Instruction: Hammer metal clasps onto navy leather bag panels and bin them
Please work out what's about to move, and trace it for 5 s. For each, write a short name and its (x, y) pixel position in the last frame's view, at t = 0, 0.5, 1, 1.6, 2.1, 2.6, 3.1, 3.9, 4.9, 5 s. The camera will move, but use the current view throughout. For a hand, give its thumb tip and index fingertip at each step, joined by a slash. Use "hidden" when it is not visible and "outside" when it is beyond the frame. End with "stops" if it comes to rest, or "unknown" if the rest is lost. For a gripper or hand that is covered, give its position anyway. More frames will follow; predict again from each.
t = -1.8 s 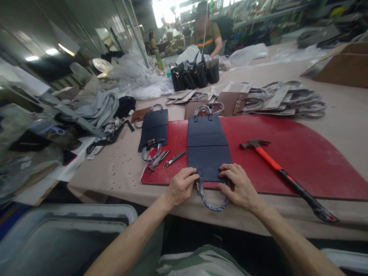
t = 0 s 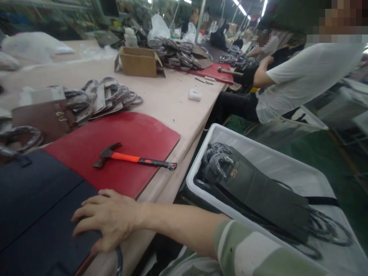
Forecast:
right hand: (89, 243)/(73, 233) (90, 240)/(69, 235) (82, 248)/(70, 234) (79, 251)/(69, 234) (80, 249)/(69, 235) (84, 245)/(69, 235) (79, 247)/(67, 235) (82, 248)/(69, 235) (77, 245)/(68, 229) (90, 212)/(84, 202)

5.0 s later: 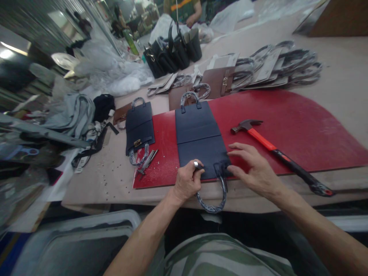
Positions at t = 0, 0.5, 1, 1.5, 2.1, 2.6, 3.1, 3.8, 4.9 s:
orange and black claw hammer: (274, 150) (271, 154) (263, 159) (266, 171) (266, 179) (265, 185) (267, 157) stops
flat steel punch: (197, 165) (199, 164) (200, 163) (202, 164) (202, 163) (200, 165) (200, 165) (187, 164) (199, 167)
left hand: (200, 169)/(203, 167) (200, 169)/(203, 166) (201, 168)/(203, 167) (201, 170)/(204, 168) (201, 170)/(204, 167) (201, 170)/(203, 168) (201, 170)/(203, 169) (192, 166)/(193, 163) (203, 168)/(206, 165)
right hand: (231, 164)/(228, 155) (275, 159)/(276, 160) (253, 151)/(256, 161) (261, 177)/(274, 186) unknown

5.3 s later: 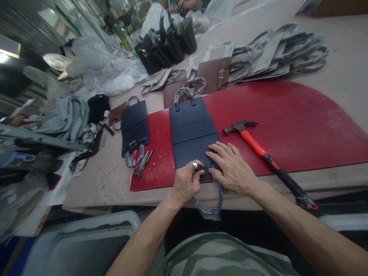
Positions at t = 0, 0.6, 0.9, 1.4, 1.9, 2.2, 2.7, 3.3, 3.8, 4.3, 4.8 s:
orange and black claw hammer: (265, 155) (264, 159) (263, 164) hidden (263, 194) (264, 156) (253, 149) stops
flat steel punch: (197, 166) (198, 164) (201, 166) (203, 163) (201, 167) (203, 164) (175, 153) (161, 155) (159, 161) stops
thin round hole punch: (147, 159) (147, 159) (147, 159) (147, 159) (147, 159) (147, 159) (147, 159) (147, 159) (147, 159) (153, 156) (171, 161)
left hand: (200, 169)/(203, 167) (199, 169)/(202, 167) (201, 170)/(204, 168) (202, 170)/(204, 167) (201, 170)/(204, 167) (202, 170)/(204, 168) (182, 157)/(183, 157) (160, 163)/(161, 163) (143, 162)/(145, 162) (154, 158)/(153, 160) (175, 156)/(173, 155)
right hand: (211, 167)/(206, 154) (258, 160)/(263, 158) (252, 153)/(258, 161) (281, 194)/(288, 200) (260, 189)/(278, 195) (261, 150)/(268, 162) (210, 173)/(206, 155) stops

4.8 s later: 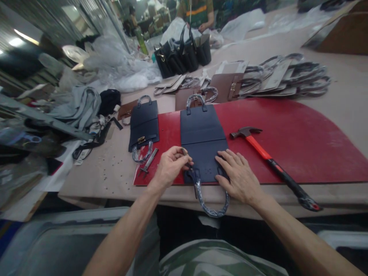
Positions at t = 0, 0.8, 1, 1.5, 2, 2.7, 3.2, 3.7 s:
orange and black claw hammer: (268, 158) (268, 158) (268, 158) (271, 164) (271, 188) (276, 188) (263, 152) (263, 152)
thin round hole punch: (184, 159) (203, 160) (206, 165) (208, 168) (208, 166) (209, 168) (209, 167) (180, 154)
left hand: (188, 155)/(185, 153) (201, 163)/(203, 162) (205, 168)/(208, 166) (208, 170)/(212, 172) (208, 171)/(211, 173) (208, 171)/(212, 173) (211, 171)/(213, 172) (177, 157)/(178, 155)
right hand: (217, 174)/(215, 158) (217, 175)/(215, 158) (217, 176)/(215, 160) (262, 164)/(270, 165) (270, 183)/(283, 195) (269, 188)/(280, 196) (232, 170)/(233, 155) (230, 181)/(231, 169)

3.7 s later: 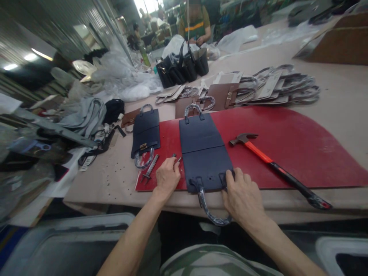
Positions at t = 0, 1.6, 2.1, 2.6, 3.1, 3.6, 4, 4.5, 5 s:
navy leather bag panel: (204, 150) hidden outside hidden hidden hidden hidden hidden hidden
navy bag panel with gold clasp: (146, 131) (146, 131) (146, 131) (146, 131) (146, 131) (146, 132) (134, 113) (200, 138) (206, 148)
thin round hole punch: (179, 160) hidden hidden (174, 167) stops

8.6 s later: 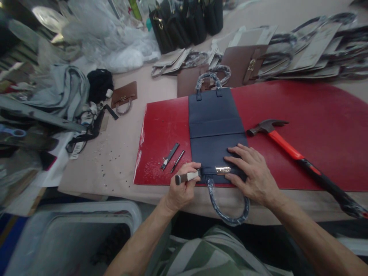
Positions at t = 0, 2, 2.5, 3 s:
navy bag panel with gold clasp: (217, 136) (217, 136) (220, 143) (221, 146)
steel caliper: (189, 176) hidden (195, 181) (196, 191)
left hand: (197, 176)/(197, 173) (292, 214)/(292, 210) (204, 181)/(206, 180) (204, 193)/(207, 191)
right hand: (227, 173)/(225, 159) (223, 185)/(232, 173) (262, 208)/(240, 203) (216, 206)/(210, 201)

